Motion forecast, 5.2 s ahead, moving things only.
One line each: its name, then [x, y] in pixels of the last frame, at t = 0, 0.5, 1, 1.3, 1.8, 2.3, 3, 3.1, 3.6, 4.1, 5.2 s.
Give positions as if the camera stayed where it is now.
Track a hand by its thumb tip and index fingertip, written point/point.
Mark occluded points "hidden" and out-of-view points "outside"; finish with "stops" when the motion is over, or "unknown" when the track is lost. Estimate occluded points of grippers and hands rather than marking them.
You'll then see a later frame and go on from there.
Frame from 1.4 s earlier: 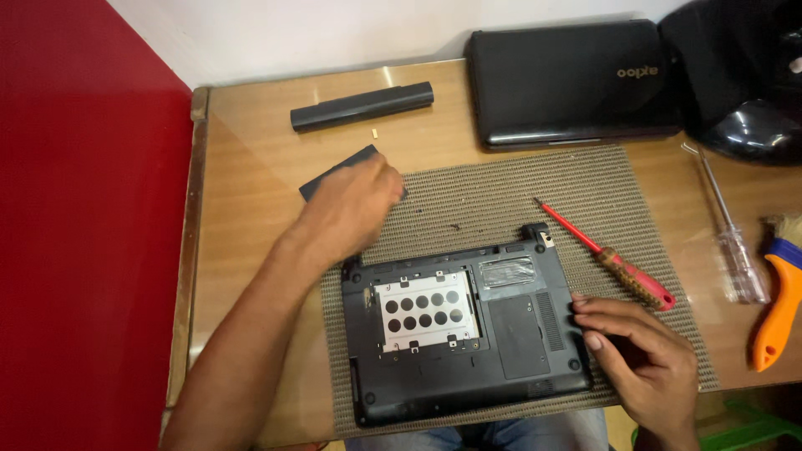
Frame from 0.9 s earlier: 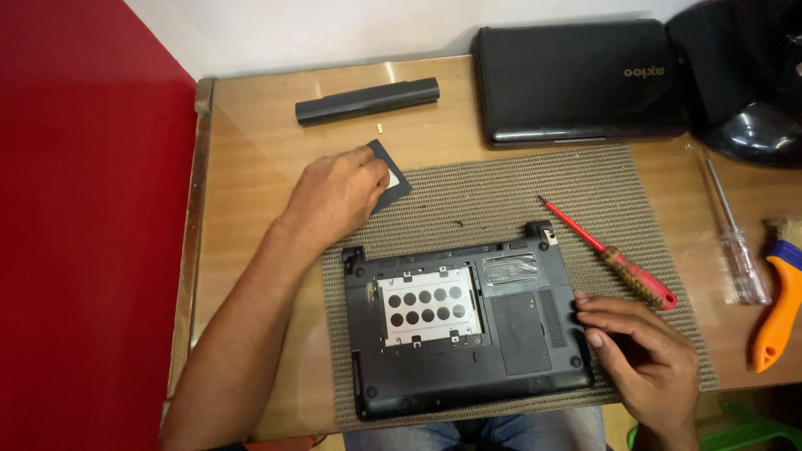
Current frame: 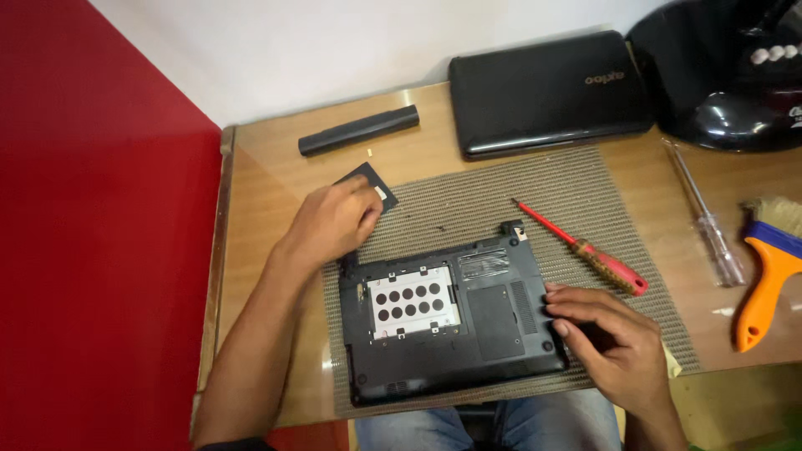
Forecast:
red screwdriver with wrapped handle: [583, 248] [583, 248] [583, 248] [583, 248] [586, 252] [538, 258] [483, 275] [482, 276] [466, 237] [362, 195] [325, 198]
left hand: [369, 210]/[368, 218] [391, 212]/[392, 213] [404, 220]/[400, 220] [404, 217]/[409, 219] [353, 312]/[359, 306] [354, 260]/[355, 246] [349, 275]/[352, 265] [351, 275]/[353, 266] [341, 270]/[347, 265] [309, 257]/[316, 232] [353, 260]/[341, 248]
right hand: [554, 323]/[547, 312] [554, 324]/[547, 313] [551, 323]/[546, 311] [634, 299]/[625, 288] [603, 281]/[605, 250] [569, 280]/[569, 242] [509, 293]/[508, 264] [507, 294]/[507, 265] [510, 253]/[506, 195] [386, 183]/[357, 100] [346, 209]/[318, 148]

